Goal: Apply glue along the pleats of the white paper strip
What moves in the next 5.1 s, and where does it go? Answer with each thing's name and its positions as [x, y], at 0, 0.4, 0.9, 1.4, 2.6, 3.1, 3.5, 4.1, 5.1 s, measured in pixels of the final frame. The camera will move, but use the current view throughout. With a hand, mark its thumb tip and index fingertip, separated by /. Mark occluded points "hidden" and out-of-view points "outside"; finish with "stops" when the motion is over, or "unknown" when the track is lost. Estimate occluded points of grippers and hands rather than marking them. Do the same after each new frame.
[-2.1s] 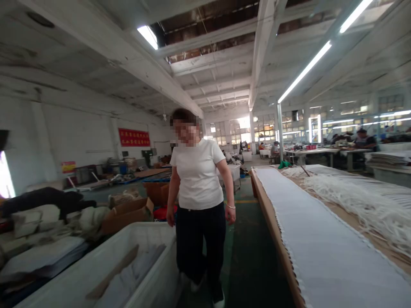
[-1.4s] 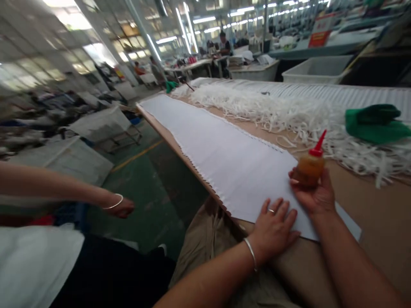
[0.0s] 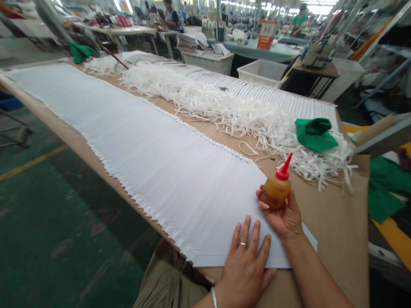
amber glue bottle with red nozzle: [277, 188] [282, 186] [297, 179] [299, 175] [284, 166] [281, 165] [279, 165] [277, 172] [260, 221]
right hand: [290, 189]/[272, 183] [292, 185]/[285, 180] [314, 182]/[313, 173] [308, 179]/[316, 165] [287, 164]/[292, 160] [283, 161]/[288, 159] [282, 160]/[287, 160] [279, 169]/[284, 166] [261, 225]/[270, 211]

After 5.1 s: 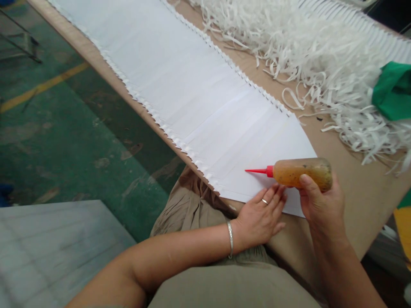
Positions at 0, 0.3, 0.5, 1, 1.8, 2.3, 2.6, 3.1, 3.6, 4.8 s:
amber glue bottle with red nozzle: [298, 173] [284, 188] [287, 194] [348, 127] [326, 118] [308, 145] [298, 157] [276, 182] [333, 113] [304, 133]
left hand: [286, 225]/[286, 197] [284, 225]/[281, 204] [284, 226]/[280, 208] [284, 221]/[287, 194] [285, 217]/[287, 192] [284, 219]/[286, 194] [284, 222]/[285, 196] [281, 222]/[279, 211] [283, 217]/[285, 192] [283, 218]/[285, 192]
right hand: [302, 176]/[313, 166] [281, 199]/[302, 176] [280, 208]/[309, 178] [359, 124]/[365, 122] [333, 112]/[337, 111] [314, 142]/[318, 139] unknown

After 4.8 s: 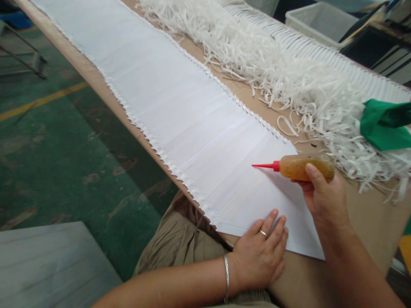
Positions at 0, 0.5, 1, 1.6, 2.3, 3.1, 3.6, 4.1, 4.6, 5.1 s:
amber glue bottle with red nozzle: [303, 168] [273, 199] [292, 166] [310, 134] [292, 164] [276, 202] [304, 132] [297, 137] [278, 164] [251, 189]
left hand: [287, 262]/[287, 230] [287, 267]/[285, 238] [285, 264]/[286, 233] [285, 259]/[286, 227] [286, 263]/[287, 231] [284, 265]/[283, 242] [284, 260]/[285, 229] [284, 259]/[285, 228] [284, 264]/[284, 232] [281, 263]/[283, 246]
right hand: [308, 166]/[313, 161] [275, 204]/[288, 190] unknown

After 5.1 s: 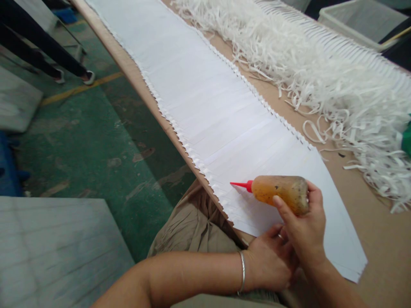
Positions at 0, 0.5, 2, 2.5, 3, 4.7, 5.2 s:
amber glue bottle with red nozzle: [277, 191] [342, 150] [291, 166] [267, 181] hidden [283, 151] [255, 171]
left hand: [300, 269]/[301, 253] [303, 267]/[306, 237] [265, 236]/[270, 227] unknown
right hand: [273, 197]/[298, 182] [341, 151]/[366, 147] [297, 164]/[306, 159] [264, 184]/[286, 174] unknown

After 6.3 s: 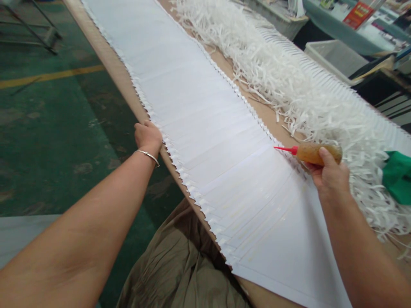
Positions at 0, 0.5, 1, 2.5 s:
amber glue bottle with red nozzle: [316, 154] [304, 167] [277, 191] [316, 147]
right hand: [320, 149]/[327, 149] [310, 162]/[313, 159] [280, 191]/[290, 184] [321, 144]/[327, 144]

